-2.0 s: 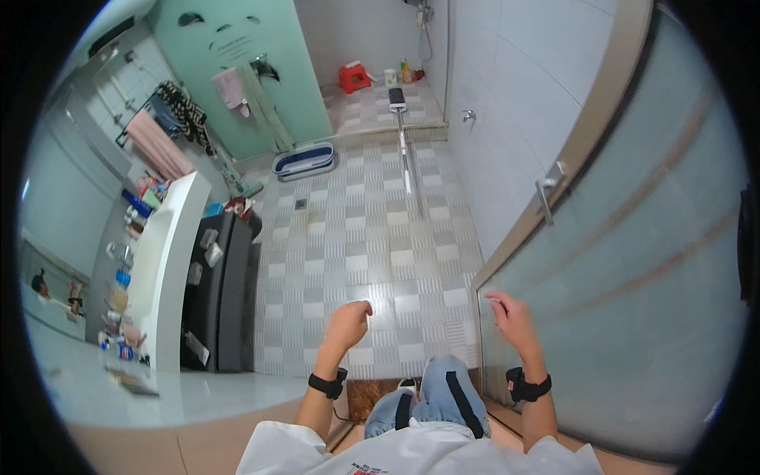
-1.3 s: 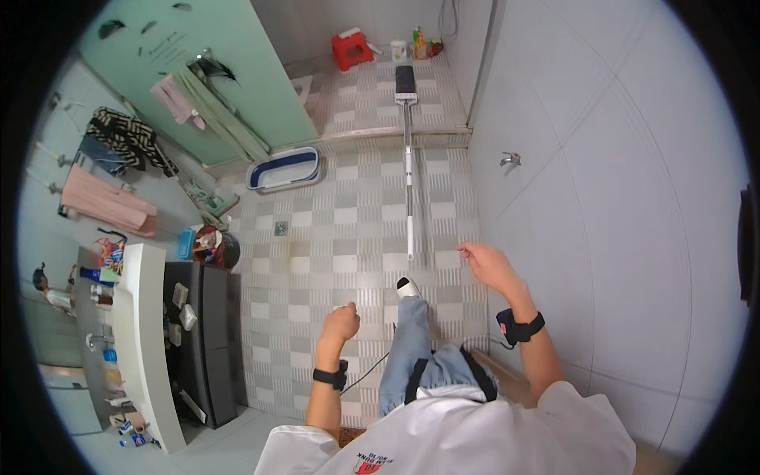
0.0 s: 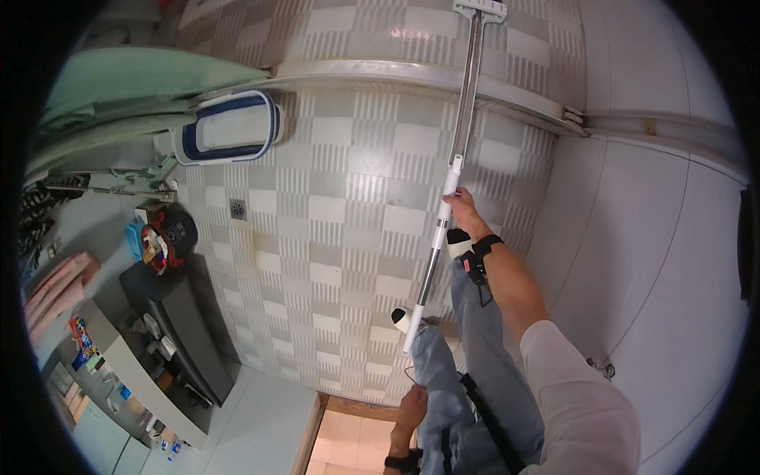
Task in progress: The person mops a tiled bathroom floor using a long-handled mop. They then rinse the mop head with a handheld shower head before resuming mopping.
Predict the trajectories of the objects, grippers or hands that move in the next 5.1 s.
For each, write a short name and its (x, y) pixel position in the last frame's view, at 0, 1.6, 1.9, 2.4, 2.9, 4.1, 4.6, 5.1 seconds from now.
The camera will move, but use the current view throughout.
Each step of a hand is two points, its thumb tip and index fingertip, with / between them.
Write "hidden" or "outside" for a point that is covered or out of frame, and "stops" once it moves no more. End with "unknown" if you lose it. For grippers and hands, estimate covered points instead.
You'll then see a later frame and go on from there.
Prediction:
long-handled flat mop: (457, 160) outside outside outside hidden outside hidden hidden
left hand: (425, 392)/(423, 387) outside outside (284, 353)/(272, 329) outside (321, 413)/(273, 349) (281, 445)/(228, 398) (286, 461)/(241, 416)
right hand: (438, 195)/(446, 189) (454, 11)/(456, 17) outside (372, 35)/(383, 28) outside (407, 33)/(417, 34) outside outside

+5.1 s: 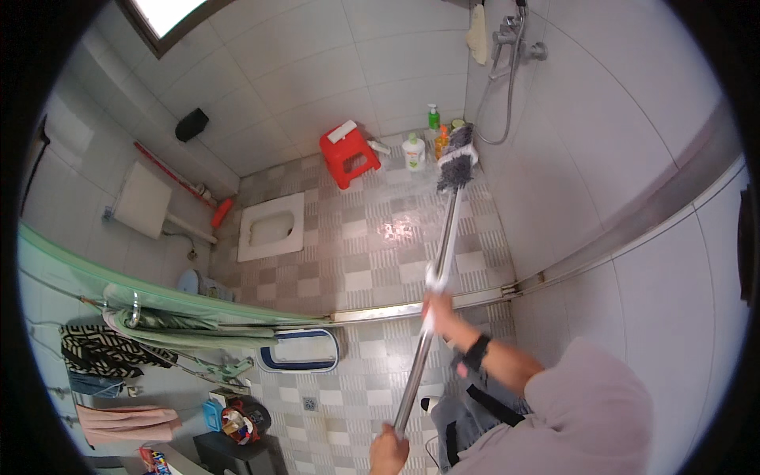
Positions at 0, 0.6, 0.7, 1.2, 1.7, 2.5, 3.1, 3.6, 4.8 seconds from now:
long-handled flat mop: (438, 273) (448, 253) (444, 263) (430, 274) (436, 274) (440, 283) (447, 259) (435, 276) (421, 290)
left hand: (405, 439)/(390, 432) outside outside (402, 458)/(388, 444) (411, 424)/(399, 419) (404, 448)/(390, 439) outside (410, 415)/(399, 409) (401, 412)/(394, 409)
right hand: (425, 296)/(428, 296) (443, 223)/(447, 226) (438, 236)/(441, 241) (419, 289)/(423, 290) (417, 321)/(419, 322) (425, 307)/(425, 309) (444, 226)/(446, 228) (411, 336)/(415, 337) (400, 361)/(406, 362)

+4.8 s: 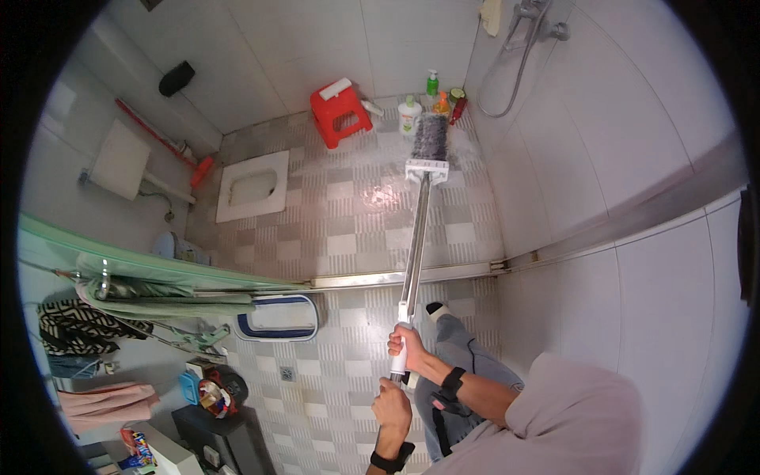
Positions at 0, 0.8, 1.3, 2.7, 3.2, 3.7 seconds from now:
long-handled flat mop: (414, 259) (419, 290) (420, 284) (423, 241) stops
left hand: (394, 391)/(386, 387) (432, 464)/(416, 464) (440, 443)/(429, 447) (240, 244)/(239, 246) (345, 174)/(345, 174) (407, 142)/(400, 146)
right hand: (393, 334)/(400, 337) (410, 351)/(411, 352) (416, 345)/(418, 347) (568, 66)/(559, 60) (588, 20)/(597, 9) outside

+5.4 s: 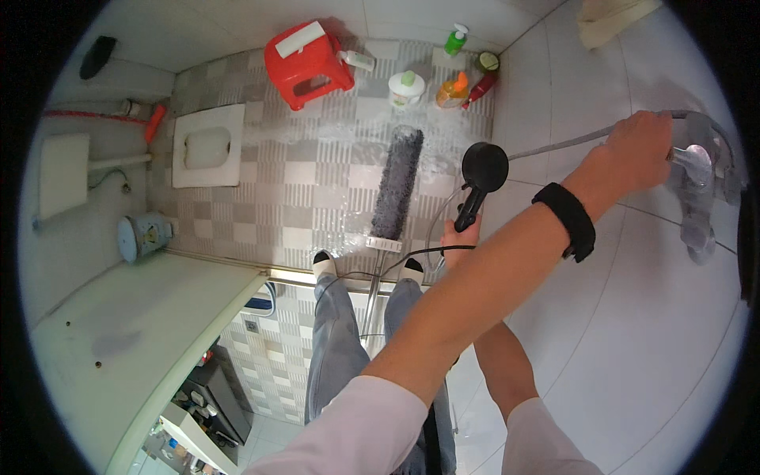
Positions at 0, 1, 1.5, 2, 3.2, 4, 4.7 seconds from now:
black handheld shower head: (480, 180) (458, 162) (458, 168) (446, 175) (430, 222) (439, 219) (442, 214)
chrome faucet lever: (689, 158) (664, 145) stops
left hand: (656, 165)/(656, 140) (388, 281)/(377, 298) (391, 297)/(382, 314) (391, 303)/(381, 320) (376, 316)/(371, 317) (382, 312)/(376, 323) (377, 315)/(374, 318)
right hand: (450, 220)/(462, 214) (438, 194)/(448, 193) (439, 202)/(449, 199) (434, 210)/(440, 209) (413, 250)/(420, 249) (425, 246)/(428, 255) (428, 244)/(430, 251)

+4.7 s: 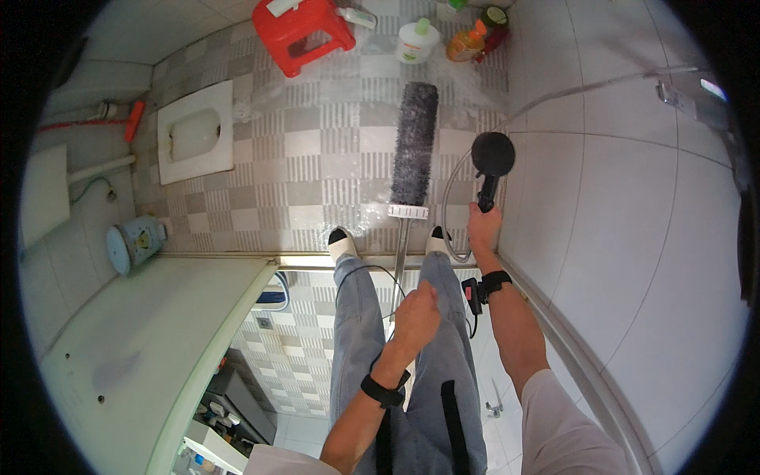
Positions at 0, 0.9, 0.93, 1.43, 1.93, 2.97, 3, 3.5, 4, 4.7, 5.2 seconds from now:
black handheld shower head: (492, 166) (453, 191) (450, 191) (440, 185) (434, 181) (430, 153) (430, 152) (485, 126) (471, 131) (494, 127) (486, 136)
left hand: (434, 291)/(429, 296) (437, 306)/(427, 311) (438, 307)/(427, 313) (440, 299)/(427, 314) (437, 296)/(426, 309) (427, 294)/(422, 293) (427, 295)/(422, 293) (436, 301)/(423, 316) (430, 287)/(423, 299) (423, 302)/(427, 288) (433, 302)/(427, 294)
right hand: (472, 203)/(476, 212) (455, 229)/(460, 231) (454, 229)/(459, 230) (451, 218)/(455, 216) (456, 212)/(460, 207) (458, 188)/(463, 185) (459, 187)/(464, 184) (476, 169)/(479, 176) (469, 172)/(474, 179) (478, 165)/(481, 172) (473, 176)/(476, 182)

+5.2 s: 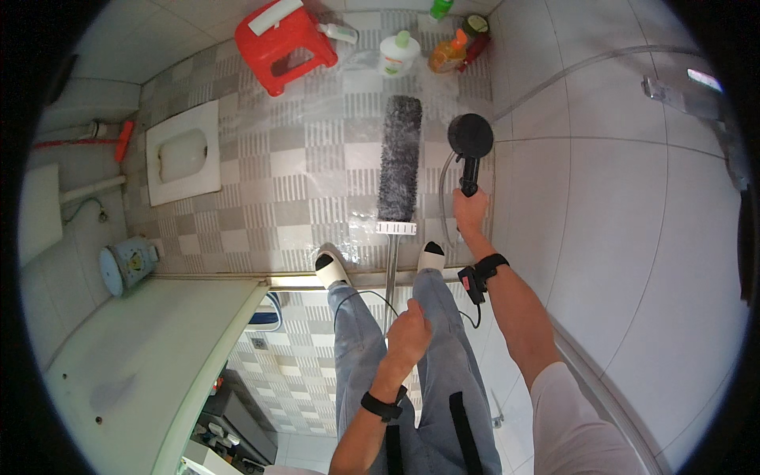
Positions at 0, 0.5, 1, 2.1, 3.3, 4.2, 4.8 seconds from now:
black handheld shower head: (470, 147) (493, 163) (480, 166) (466, 167) (457, 188) (448, 189) (418, 191)
left hand: (423, 320)/(417, 313) (424, 325)/(417, 323) (431, 325)/(420, 336) (422, 309)/(414, 320) (412, 313)/(410, 310) (408, 315)/(406, 314) (412, 320)/(409, 319)
right hand: (458, 189)/(462, 196) (463, 194)/(466, 201) (458, 203)/(462, 209) (457, 207)/(459, 212) (448, 226)/(452, 231) (440, 227)/(446, 230) (437, 225)/(442, 219)

